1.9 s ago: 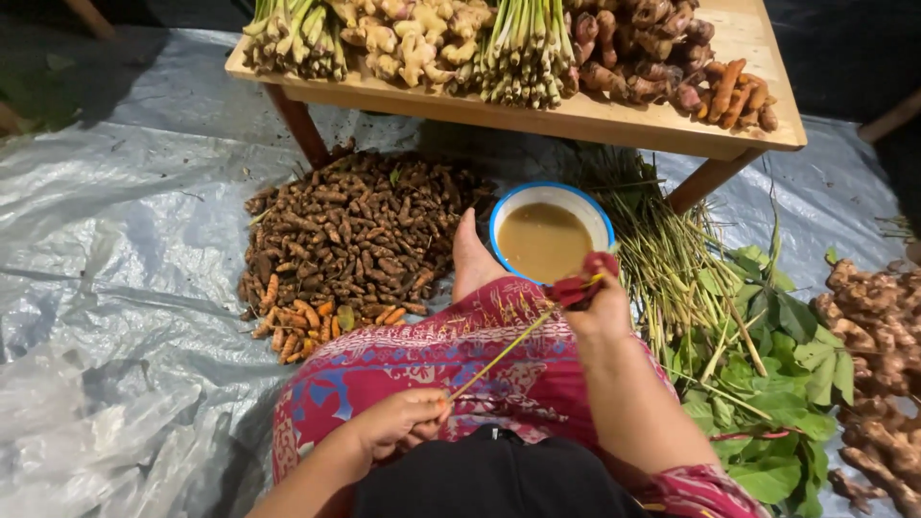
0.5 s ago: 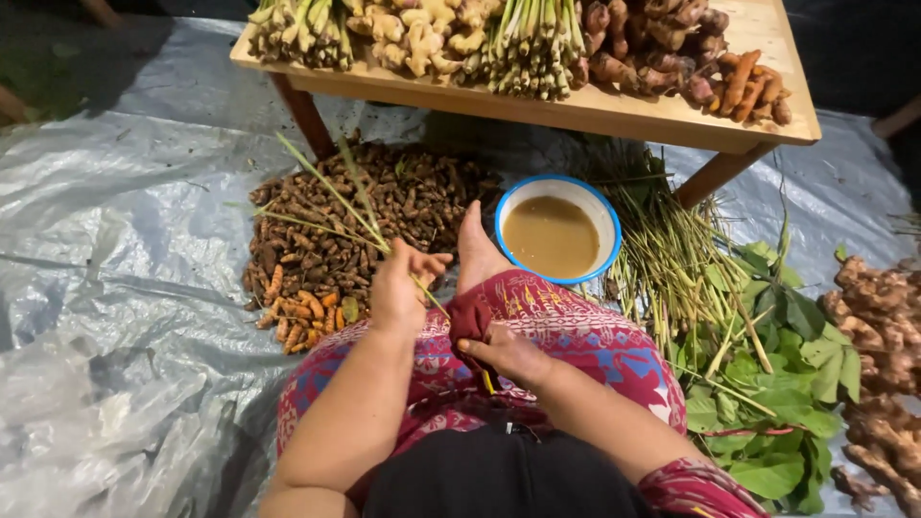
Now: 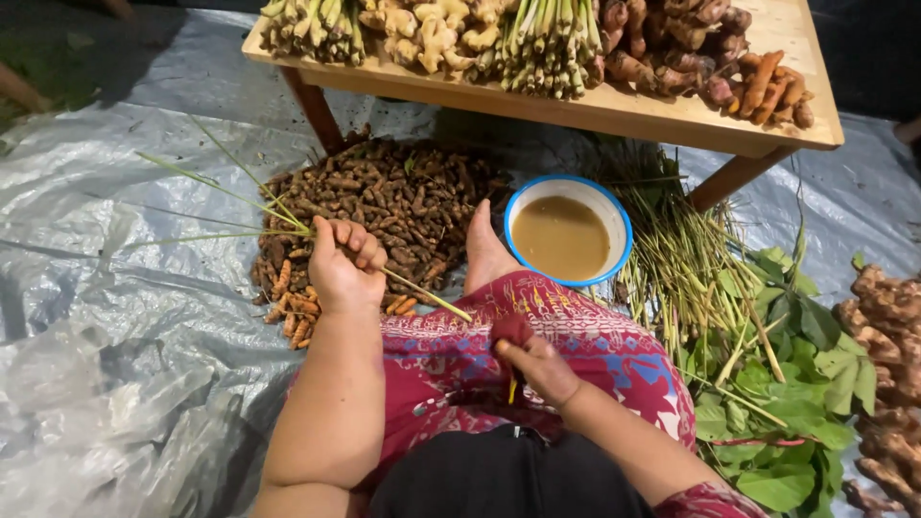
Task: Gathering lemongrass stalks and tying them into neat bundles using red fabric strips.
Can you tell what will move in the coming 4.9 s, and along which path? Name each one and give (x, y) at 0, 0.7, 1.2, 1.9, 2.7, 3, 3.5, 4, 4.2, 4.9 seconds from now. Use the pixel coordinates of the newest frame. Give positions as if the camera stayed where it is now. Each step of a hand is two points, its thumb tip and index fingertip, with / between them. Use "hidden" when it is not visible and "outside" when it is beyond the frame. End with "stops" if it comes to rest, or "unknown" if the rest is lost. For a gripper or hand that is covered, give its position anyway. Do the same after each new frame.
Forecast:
dark red cloth: (511, 337) (475, 327) (486, 350) (467, 327) (505, 278) (466, 325) (476, 359) (477, 343) (500, 320) (498, 288)
lemongrass stalk: (314, 236) (369, 250) (372, 240) (351, 242) (381, 245) (388, 247) (349, 231) (367, 201) (377, 200) (502, 201)
left hand: (311, 213)/(339, 239) (374, 235)/(396, 265) (373, 230)/(397, 236) (350, 233)/(370, 240) (378, 235)/(399, 241) (391, 235)/(408, 242) (346, 222)/(365, 230) (438, 264)/(453, 283) (406, 258)/(420, 268) (473, 299)/(473, 292)
right hand: (498, 347)/(495, 348) (464, 347)/(473, 359) (486, 335)/(484, 354) (460, 357)/(461, 361) (496, 291)/(486, 275) (461, 326)/(462, 289) (467, 350)/(468, 357) (469, 340)/(467, 340) (485, 313)/(491, 304) (504, 307)/(507, 258)

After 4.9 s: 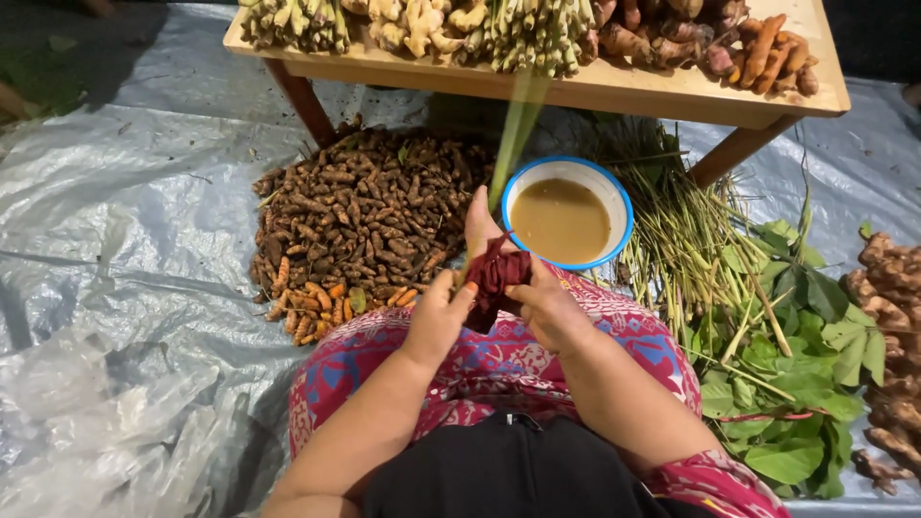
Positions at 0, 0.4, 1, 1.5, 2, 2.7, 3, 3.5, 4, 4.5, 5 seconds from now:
dark red cloth: (497, 276) (505, 290) (515, 283) (561, 269) (663, 256) (515, 275) (488, 301) (462, 330) (474, 343) (481, 329) (471, 320)
lemongrass stalk: (498, 187) (423, 174) (514, 211) (556, 285) (478, 290) (545, 237) (500, 244) (405, 246) (355, 220) (252, 216) (332, 203)
left hand: (472, 288)/(472, 282) (443, 270)/(435, 272) (458, 289)/(465, 299) (486, 345)/(494, 357) (435, 357)/(443, 355) (494, 347)/(498, 355) (485, 338)/(481, 357) (441, 277)/(463, 296) (402, 268)/(425, 274) (327, 249)/(349, 258) (398, 255)/(413, 261)
right hand: (503, 295)/(505, 246) (540, 266)/(531, 257) (502, 301)/(490, 294) (576, 249)/(559, 238) (668, 247)/(664, 239) (508, 307)/(525, 262) (493, 318)/(483, 303) (463, 338)/(459, 350) (464, 352)/(461, 362) (479, 333)/(473, 343) (462, 339)/(463, 359)

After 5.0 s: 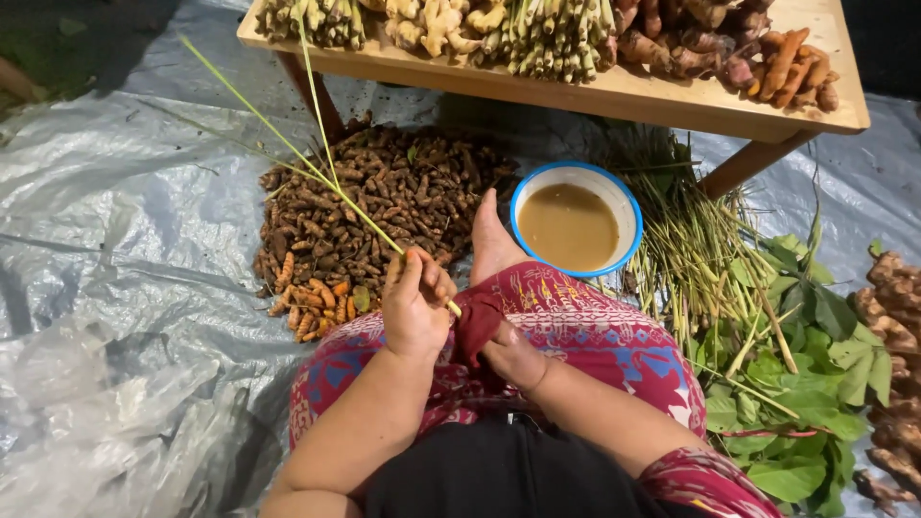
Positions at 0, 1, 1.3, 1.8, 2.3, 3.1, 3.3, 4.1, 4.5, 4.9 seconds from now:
dark red cloth: (478, 321) (492, 307) (536, 290) (664, 250) (604, 270) (595, 256) (600, 245) (637, 256) (796, 266) (658, 282)
lemongrass stalk: (345, 199) (510, 268) (555, 278) (507, 294) (467, 143) (523, 196) (546, 231) (571, 279) (426, 191) (465, 41)
left hand: (409, 253)/(423, 260) (485, 337)/(485, 338) (471, 368)/(472, 373) (417, 367)/(431, 374) (442, 245)/(456, 227) (455, 290)/(474, 281) (460, 316)/(479, 311) (450, 346)/(464, 349) (386, 304)/(401, 287) (475, 129)/(480, 107)
right hand: (469, 339)/(468, 359) (525, 294)/(508, 298) (574, 266)/(550, 267) (695, 237)/(681, 225) (629, 251)/(616, 245) (613, 238)/(589, 223) (621, 229)/(605, 217) (632, 236)/(622, 247) (777, 266)/(767, 255) (657, 288)/(654, 294)

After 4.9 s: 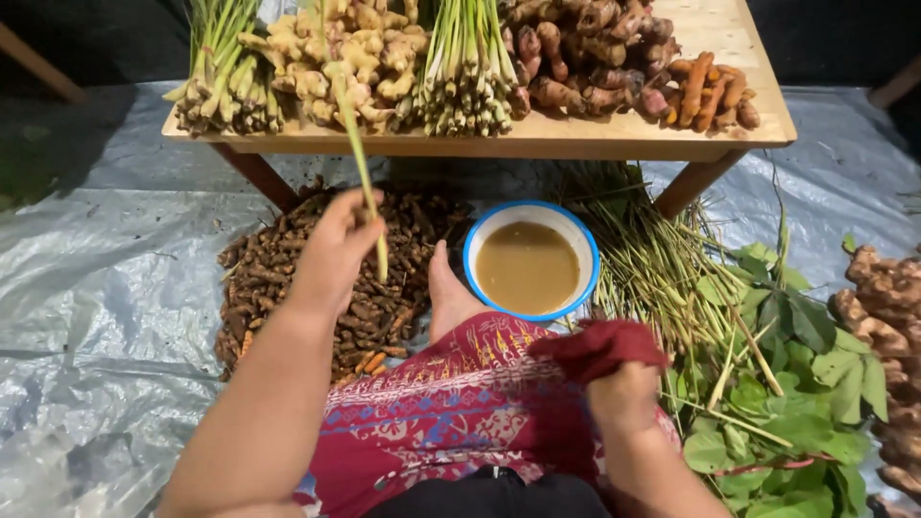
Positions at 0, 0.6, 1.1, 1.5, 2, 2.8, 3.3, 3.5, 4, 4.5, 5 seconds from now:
dark red cloth: (604, 348) (549, 360) (552, 356) (561, 344) (670, 358) (807, 502) (828, 493) (823, 484) (801, 468) (702, 394) (492, 375)
lemongrass stalk: (353, 137) (451, 34) (463, 54) hidden hidden hidden hidden hidden hidden hidden hidden
left hand: (381, 221)/(385, 196) (441, 25)/outside (454, 37)/(443, 39) (418, 168)/(411, 162) (274, 428)/(281, 417) (218, 412)/(225, 405) (205, 431)/(213, 420) (179, 432)/(188, 421) (142, 441)/(150, 430) (308, 418)/(305, 404) (452, 365)/(470, 342)
right hand: (604, 354)/(601, 363) (582, 344)/(580, 354) (596, 338)/(591, 343) (602, 328)/(595, 329) (687, 355)/(676, 354) (833, 511)/(847, 490) (860, 490)/(859, 481) (850, 484)/(862, 473) (830, 473)/(833, 456) (679, 389)/(671, 374) (531, 400)/(542, 394)

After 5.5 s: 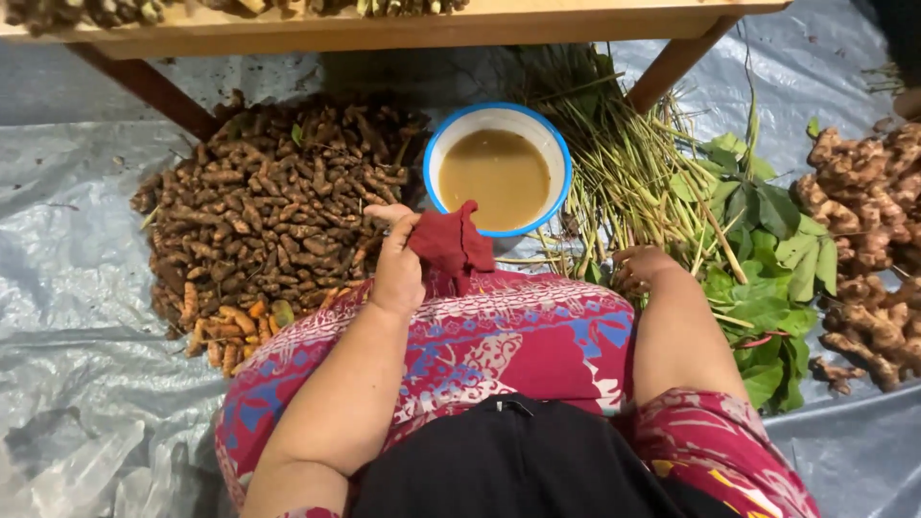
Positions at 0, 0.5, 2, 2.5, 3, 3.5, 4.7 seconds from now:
dark red cloth: (453, 248) (453, 251) (349, 227) (221, 229) (288, 211) (344, 228) (326, 216)
lemongrass stalk: hidden hidden (322, 223) (274, 252) (383, 163) (328, 216) (396, 129)
left hand: (429, 226)/(434, 226) (436, 235)/(437, 227) (319, 212)/(327, 208) (171, 240)/(172, 224) (248, 220)/(265, 201) (334, 223)/(341, 206) (290, 211)/(296, 193)
right hand: (630, 268)/(619, 261) (624, 244)/(643, 233) (403, 287)/(402, 282) (441, 274)/(437, 279) (462, 237)/(452, 245) (423, 271)/(420, 282) (446, 248)/(442, 244)

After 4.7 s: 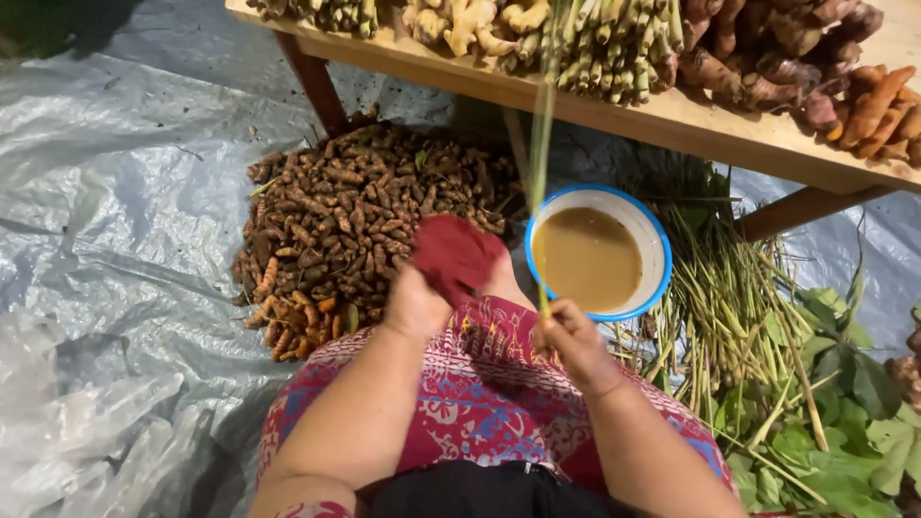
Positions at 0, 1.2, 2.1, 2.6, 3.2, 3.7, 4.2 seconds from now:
dark red cloth: (456, 256) (271, 243) (530, 348) (544, 352) (514, 349) (543, 356) (545, 368)
lemongrass stalk: (537, 194) (484, 254) (574, 295) (661, 283) (682, 285) (579, 302) (678, 270)
left hand: (427, 242)/(438, 227) (237, 240)/(254, 228) (527, 357)/(542, 346) (539, 370)/(551, 363) (515, 351)/(533, 344) (543, 359)/(556, 353) (545, 371)/(553, 371)
right hand: (547, 319)/(542, 313) (571, 332)/(564, 332) (549, 312)/(536, 311) (626, 297)/(618, 313) (661, 291)/(654, 301) (554, 314)/(554, 330) (626, 295)/(625, 316)

